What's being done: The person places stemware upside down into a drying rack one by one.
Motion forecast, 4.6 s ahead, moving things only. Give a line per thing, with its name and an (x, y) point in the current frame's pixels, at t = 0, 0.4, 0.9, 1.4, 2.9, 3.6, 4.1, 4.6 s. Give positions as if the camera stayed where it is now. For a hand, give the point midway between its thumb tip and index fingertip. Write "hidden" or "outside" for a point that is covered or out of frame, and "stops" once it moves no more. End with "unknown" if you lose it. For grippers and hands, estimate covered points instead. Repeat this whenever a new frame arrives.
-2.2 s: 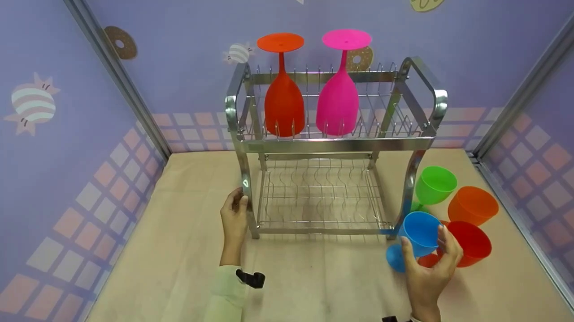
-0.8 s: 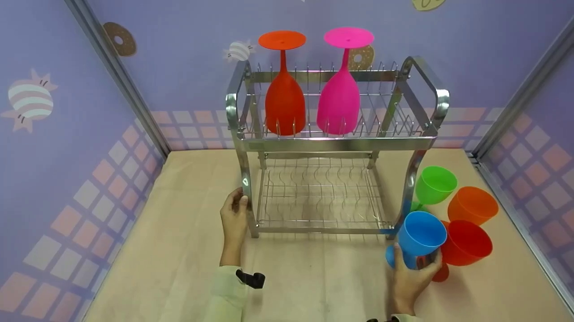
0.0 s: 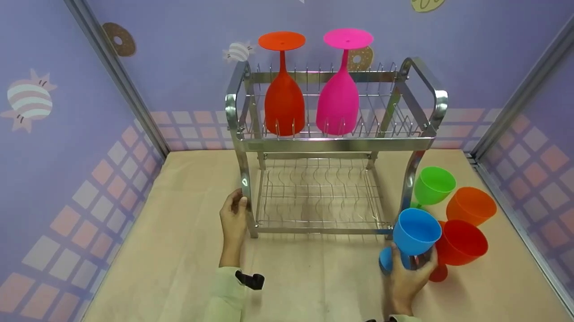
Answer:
blue plastic wine glass: (413, 236) (410, 232) (393, 220) (361, 214) (337, 220) (328, 207) (332, 206) (336, 206)
left hand: (241, 190) (240, 191) (239, 185) (287, 198) (320, 219) (311, 209) (315, 209) (318, 210)
right hand: (411, 238) (407, 234) (395, 225) (368, 220) (336, 220) (352, 210) (337, 210) (336, 210)

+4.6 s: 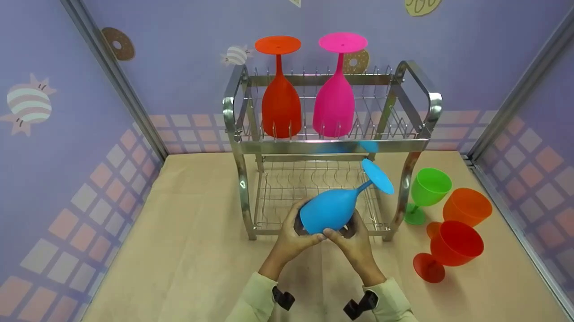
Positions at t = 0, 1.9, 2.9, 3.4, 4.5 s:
blue plastic wine glass: (333, 207) (393, 144) (395, 97) (385, 92) (388, 89)
left hand: (315, 212) (239, 185) stops
right hand: (333, 211) (381, 148) (392, 104) (382, 94) (382, 87)

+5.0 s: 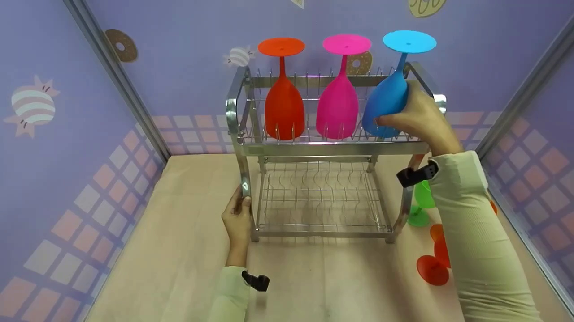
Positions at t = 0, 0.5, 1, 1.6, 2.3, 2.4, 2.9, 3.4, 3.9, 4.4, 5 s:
red plastic wine glass: (443, 255) (443, 255) (443, 255) (443, 255) (443, 255) (443, 255) (443, 255) (443, 255) (461, 249) (458, 251) (449, 239)
right hand: (384, 97) (384, 98) (386, 94) (404, 97) (424, 143) (426, 155) (445, 195) (467, 228) (465, 241) (458, 241) (445, 230)

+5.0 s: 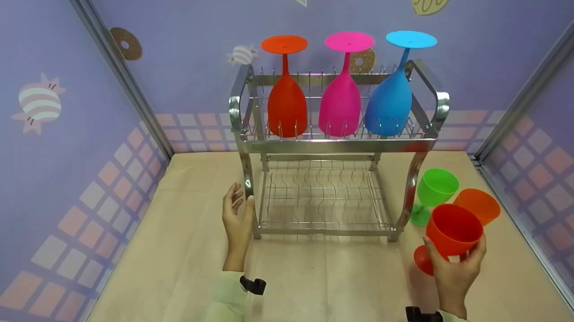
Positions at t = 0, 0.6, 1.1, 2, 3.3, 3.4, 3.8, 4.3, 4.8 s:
red plastic wine glass: (451, 233) (402, 218) (364, 218) (338, 228) (329, 216) (329, 216) (327, 215) (327, 212) (315, 205)
left hand: (241, 188) (274, 192) (305, 204) (326, 221) (309, 218) (309, 218) (305, 215) (265, 196) (244, 186)
right hand: (447, 227) (397, 211) (358, 213) (327, 226) (328, 216) (327, 217) (326, 216) (325, 211) (313, 203)

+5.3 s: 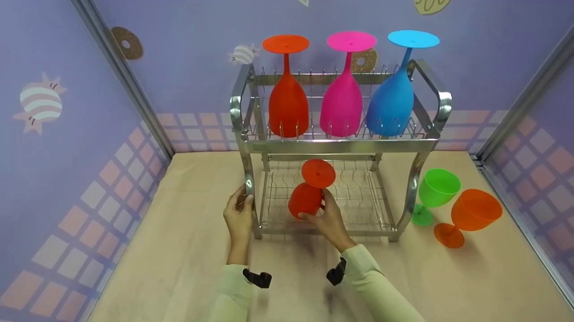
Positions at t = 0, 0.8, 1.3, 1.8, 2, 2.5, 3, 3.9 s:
red plastic wine glass: (307, 198) (294, 198) stops
right hand: (304, 195) (292, 196) (290, 198) (293, 198) (297, 196) (317, 197) (367, 207) (472, 215)

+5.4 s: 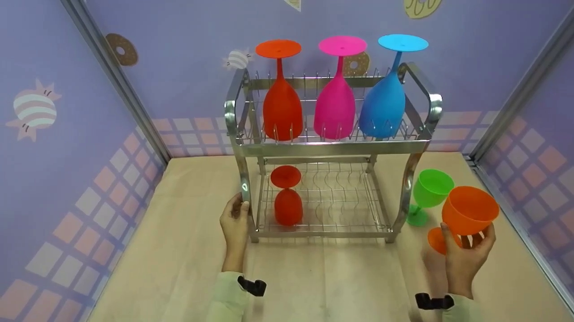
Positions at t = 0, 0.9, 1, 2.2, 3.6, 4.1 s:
orange plastic wine glass: (466, 215) (385, 215) (379, 217) (340, 223) (336, 217) (339, 205)
left hand: (242, 194) (312, 211) (318, 214) (324, 225) (293, 211) (242, 191)
right hand: (459, 218) (389, 217) (382, 218) (344, 225) (335, 214) (337, 201)

